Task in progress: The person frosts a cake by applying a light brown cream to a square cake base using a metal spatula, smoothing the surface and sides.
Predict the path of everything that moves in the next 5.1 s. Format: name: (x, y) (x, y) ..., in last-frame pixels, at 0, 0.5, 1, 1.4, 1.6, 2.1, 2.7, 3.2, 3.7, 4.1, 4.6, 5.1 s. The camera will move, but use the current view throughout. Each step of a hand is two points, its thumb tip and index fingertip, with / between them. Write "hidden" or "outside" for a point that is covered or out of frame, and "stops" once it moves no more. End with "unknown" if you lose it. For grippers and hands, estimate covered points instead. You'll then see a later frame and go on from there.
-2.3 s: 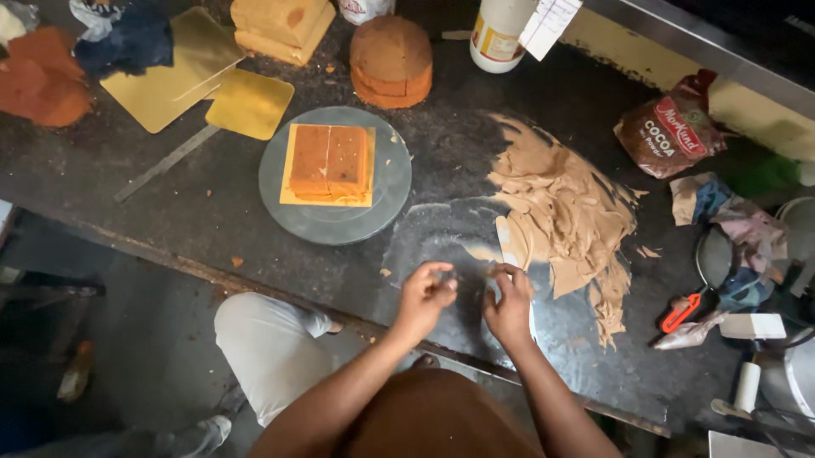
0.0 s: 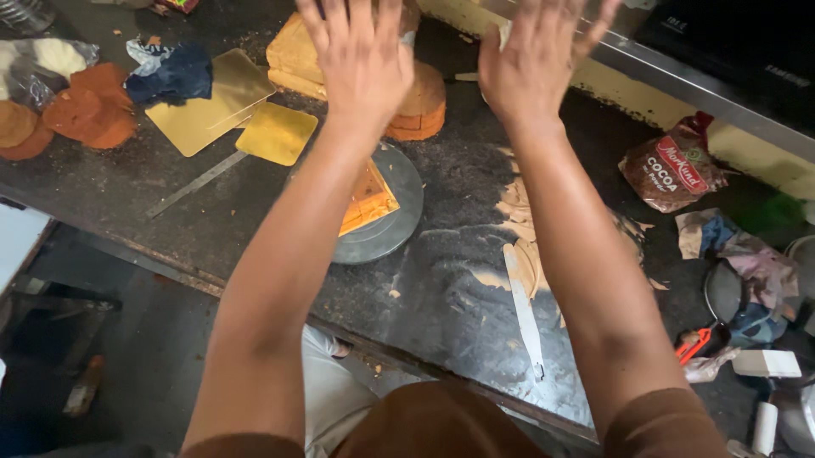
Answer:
long metal icing spatula: (523, 310) (523, 310) (523, 312) (520, 310) (518, 307) (500, 303) (560, 280) (482, 264) (531, 281) (476, 263) (492, 266) (464, 250)
right hand: (505, 39)/outside (533, 150)/(593, 121) (517, 340)/(538, 321) (509, 329)/(532, 305) (516, 327)/(529, 301) (504, 320)/(505, 311) (645, 276)/(646, 264) (484, 308)/(477, 298) (608, 275)/(612, 271) (533, 314)/(529, 306) (494, 279)/(495, 259) (509, 288)/(485, 273)

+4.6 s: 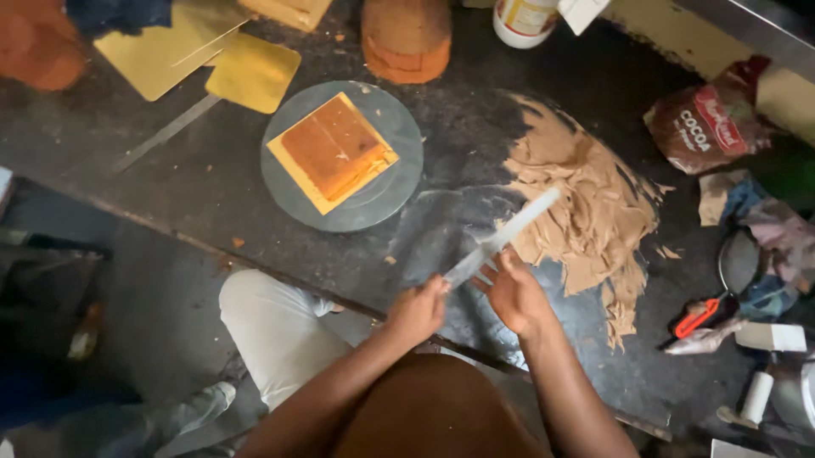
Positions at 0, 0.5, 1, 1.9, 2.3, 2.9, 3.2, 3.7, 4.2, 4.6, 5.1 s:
long metal icing spatula: (494, 244) (464, 225) (502, 246) (457, 233) (544, 263) (576, 292) (531, 308) (597, 277) (542, 251) (534, 306) (570, 302)
round grey cake turntable: (343, 156) (343, 156) (343, 156) (343, 156) (343, 156) (345, 155) (343, 157) (342, 173) stops
square sponge cake on gold board: (332, 150) (332, 150) (332, 150) (332, 150) (332, 150) (335, 149) (334, 151) (332, 168) stops
left hand: (442, 292)/(439, 284) (432, 276)/(427, 278) (455, 295)/(459, 303) (424, 287)/(423, 285) (465, 292)/(447, 258) (317, 211)/(279, 198) (320, 213)/(281, 201) (319, 235)/(281, 222) stops
right hand: (496, 260)/(497, 234) (513, 274)/(486, 251) (501, 273)/(490, 256) (525, 276)/(522, 250) (549, 287)/(552, 266) (571, 296)/(571, 285) (542, 308)/(532, 299) (589, 285)/(585, 269) (541, 265)/(540, 243) (540, 321)/(531, 303) (563, 315)/(575, 290)

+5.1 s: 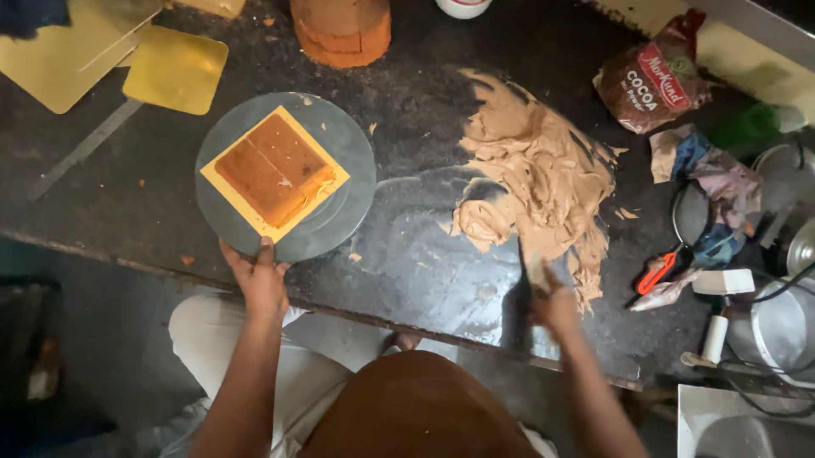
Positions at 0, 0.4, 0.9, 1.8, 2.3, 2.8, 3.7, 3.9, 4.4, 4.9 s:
long metal icing spatula: (540, 277) (454, 267) (452, 268) (372, 211) (389, 206) (376, 226) (399, 211) (377, 223) (395, 196) (381, 213)
round grey cake turntable: (285, 178) (286, 179) (311, 212) (299, 215) (311, 216) (301, 217) (297, 219) (298, 217) (290, 217) (299, 216)
square sponge cake on gold board: (275, 172) (275, 173) (301, 213) (290, 217) (312, 220) (305, 221) (308, 211) (309, 207) (293, 205) (294, 204)
left hand: (268, 243)/(226, 229) (271, 239)/(226, 235) (329, 286)/(288, 278) (324, 266)/(242, 241) (277, 278)/(257, 264) (333, 267)/(245, 250) (314, 263)/(237, 200) (329, 257)/(249, 208) (338, 266)/(249, 234) (334, 253)/(244, 215)
right hand: (534, 290)/(544, 264) (460, 282)/(460, 255) (467, 285)/(448, 265) (385, 246)/(367, 233) (410, 235)/(409, 213) (395, 247)/(391, 230) (418, 233)/(418, 215) (407, 243)/(403, 229) (412, 218)/(406, 198) (403, 236)/(400, 221)

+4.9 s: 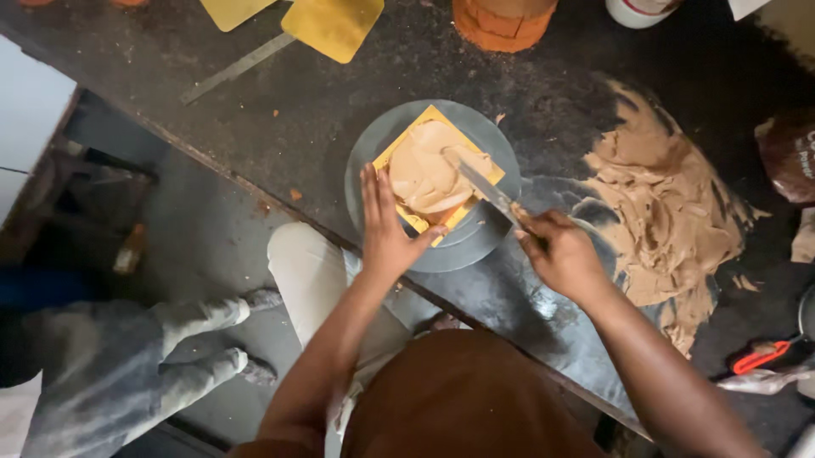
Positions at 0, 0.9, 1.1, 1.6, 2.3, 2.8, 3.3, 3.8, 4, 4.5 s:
long metal icing spatula: (506, 205) (499, 194) (481, 202) (509, 189) (484, 213) (526, 183) (498, 200) (507, 201) (520, 183) (481, 208)
left hand: (445, 229)/(379, 170) (418, 232)/(362, 157) (425, 231)/(365, 168) (447, 247)/(377, 200) (424, 232)/(363, 172) (446, 249)/(377, 204) (424, 239)/(369, 170) (449, 244)/(384, 200) (445, 255)/(384, 202) (433, 230)/(375, 170)
right hand: (521, 234)/(521, 219) (516, 221)/(515, 205) (500, 230)/(497, 212) (511, 219)/(501, 205) (504, 243)/(503, 225) (525, 210)/(528, 200) (515, 234)/(515, 215) (511, 228)/(509, 216) (532, 213)/(534, 189) (502, 238)/(503, 221)

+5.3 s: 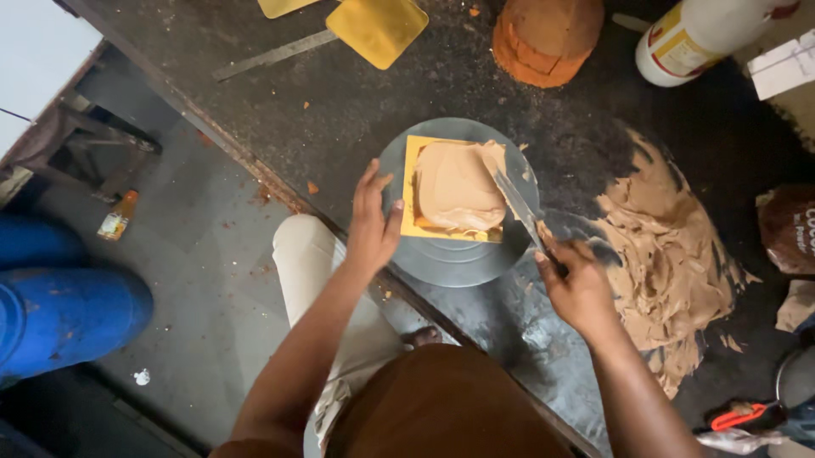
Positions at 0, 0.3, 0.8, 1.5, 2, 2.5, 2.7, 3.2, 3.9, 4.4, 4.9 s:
long metal icing spatula: (532, 226) (518, 215) (485, 234) (614, 334) (455, 189) outside outside outside outside outside outside
left hand: (397, 209)/(393, 178) (415, 232)/(387, 177) (427, 284)/(431, 270) (531, 351)/(516, 349) (402, 280)/(397, 285) outside outside outside outside outside outside
right hand: (540, 256)/(545, 238) (528, 251)/(533, 230) (478, 273)/(470, 255) (714, 358)/(715, 353) (547, 279)/(549, 254) outside outside outside outside outside outside

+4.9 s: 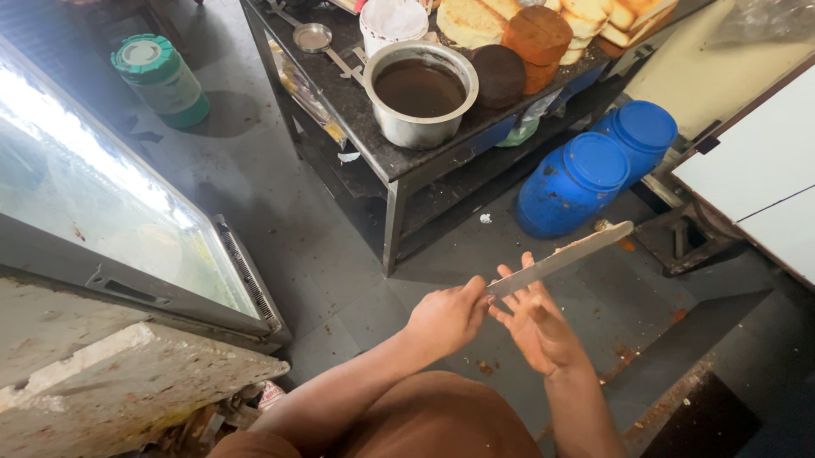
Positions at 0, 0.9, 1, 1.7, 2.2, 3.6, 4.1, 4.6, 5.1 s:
long metal icing spatula: (551, 265) (515, 264) (508, 259) (542, 257) outside (686, 173) (700, 95) (717, 66) (711, 65)
left hand: (486, 298)/(476, 296) (478, 294)/(469, 306) (475, 291)/(472, 304) (500, 300)/(492, 308) outside (632, 98)/(608, 43) (691, 43)/(669, 1) (746, 40)/outside (728, 61)/(706, 20)
right hand: (534, 299)/(529, 261) (513, 322)/(514, 263) (523, 322)/(512, 269) (529, 304)/(523, 291) outside (660, 194)/(690, 169) (685, 122)/(696, 89) (707, 93)/(717, 56) (713, 87)/(707, 58)

